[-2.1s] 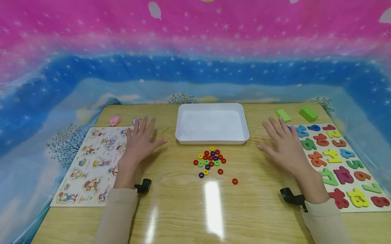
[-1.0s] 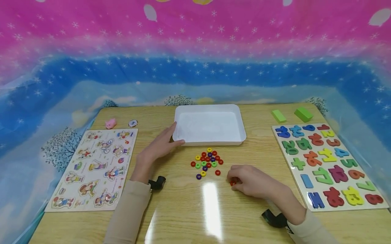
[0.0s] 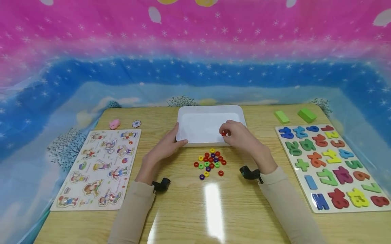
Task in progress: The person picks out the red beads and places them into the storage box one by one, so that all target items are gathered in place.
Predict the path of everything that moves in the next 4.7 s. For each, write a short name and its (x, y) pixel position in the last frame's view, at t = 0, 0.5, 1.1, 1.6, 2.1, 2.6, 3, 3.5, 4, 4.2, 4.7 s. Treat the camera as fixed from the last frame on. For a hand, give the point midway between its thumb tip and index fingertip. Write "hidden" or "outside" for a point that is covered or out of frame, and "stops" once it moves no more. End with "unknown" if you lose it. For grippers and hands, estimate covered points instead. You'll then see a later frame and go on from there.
red bead: (224, 163) (224, 163) (224, 163) (224, 164) (225, 155) (221, 128) (214, 127) stops
right hand: (223, 136) (221, 130) (221, 148) (223, 165) (223, 157) (220, 131) (214, 128) (215, 133) (216, 151) (218, 157) (219, 160)

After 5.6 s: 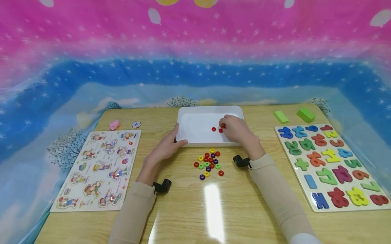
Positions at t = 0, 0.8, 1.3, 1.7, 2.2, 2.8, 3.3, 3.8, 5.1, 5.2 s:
red bead: (221, 173) (221, 173) (221, 173) (221, 174) (221, 153) (216, 132) stops
red bead: (218, 154) (218, 154) (218, 154) (218, 154) (218, 154) (218, 154) (218, 154) (218, 154) (221, 136) (223, 133)
right hand: (223, 128) (219, 141) (218, 169) (220, 177) (220, 156) (216, 134) (215, 134) (215, 148) (220, 139) (222, 136)

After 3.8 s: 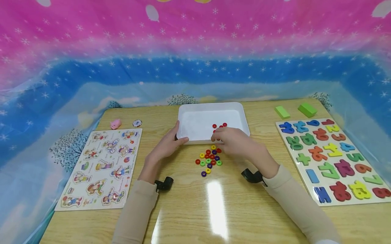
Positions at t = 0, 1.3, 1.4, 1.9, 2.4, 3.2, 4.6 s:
red bead: (219, 150) (222, 133) (224, 130) stops
red bead: (213, 162) (213, 162) (213, 162) (213, 162) (213, 162) (213, 163) (220, 130)
right hand: (215, 145) (221, 136) (222, 133) (225, 130) (217, 145) (212, 166) (220, 132)

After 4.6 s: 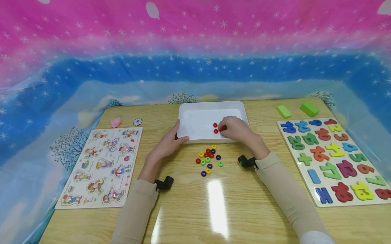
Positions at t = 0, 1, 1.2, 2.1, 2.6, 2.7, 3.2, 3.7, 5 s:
red bead: (211, 156) (210, 154) (211, 154) (214, 141) (232, 121) (232, 122) (230, 123) hidden (229, 126)
right hand: (221, 132) (210, 156) (210, 158) (214, 142) (231, 123) (231, 123) (228, 124) (218, 136) (208, 153)

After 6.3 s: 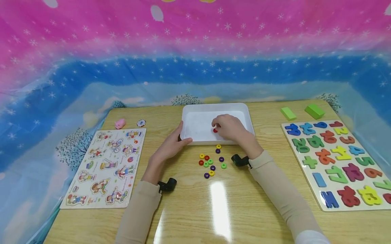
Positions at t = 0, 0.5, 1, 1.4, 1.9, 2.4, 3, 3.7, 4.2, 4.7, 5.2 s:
red bead: (206, 158) (206, 158) (206, 158) (206, 155) (204, 156) (212, 136) (224, 120) stops
right hand: (216, 127) (217, 134) (206, 157) (204, 159) (206, 158) (211, 138) (222, 121) (222, 125) (209, 151) (201, 165) (200, 161)

